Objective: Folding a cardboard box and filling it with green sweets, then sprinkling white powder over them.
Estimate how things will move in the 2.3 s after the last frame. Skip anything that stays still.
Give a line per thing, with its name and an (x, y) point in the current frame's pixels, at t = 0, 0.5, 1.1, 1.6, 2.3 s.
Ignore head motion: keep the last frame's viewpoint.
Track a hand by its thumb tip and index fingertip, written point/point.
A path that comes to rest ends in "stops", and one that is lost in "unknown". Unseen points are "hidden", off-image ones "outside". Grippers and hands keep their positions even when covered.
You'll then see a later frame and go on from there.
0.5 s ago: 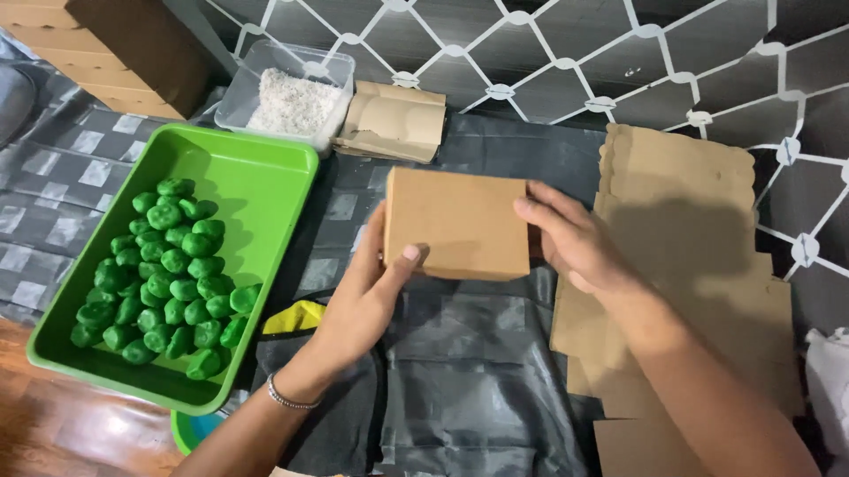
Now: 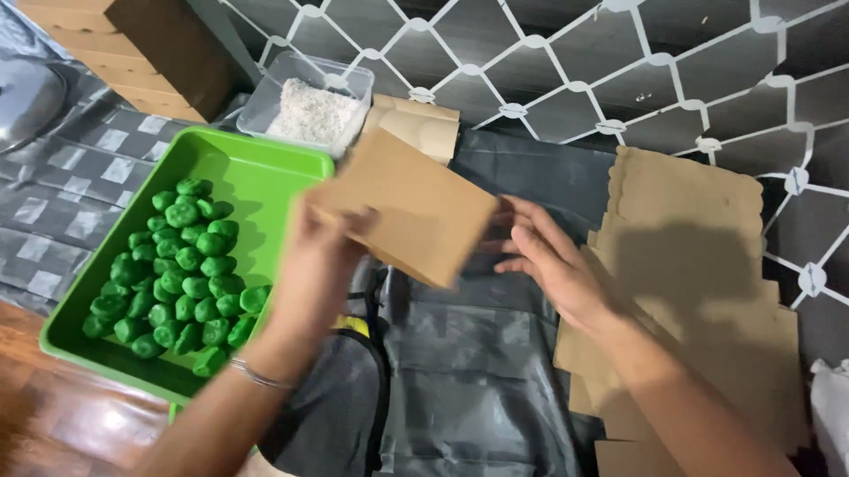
closed brown cardboard box: (405, 207) (54, 115) (122, 114) (127, 137) (129, 122)
left hand: (366, 223)/(347, 192) outside/(6, 120) (79, 118)/(78, 127) (106, 165)/(78, 148) (55, 137)/(76, 137)

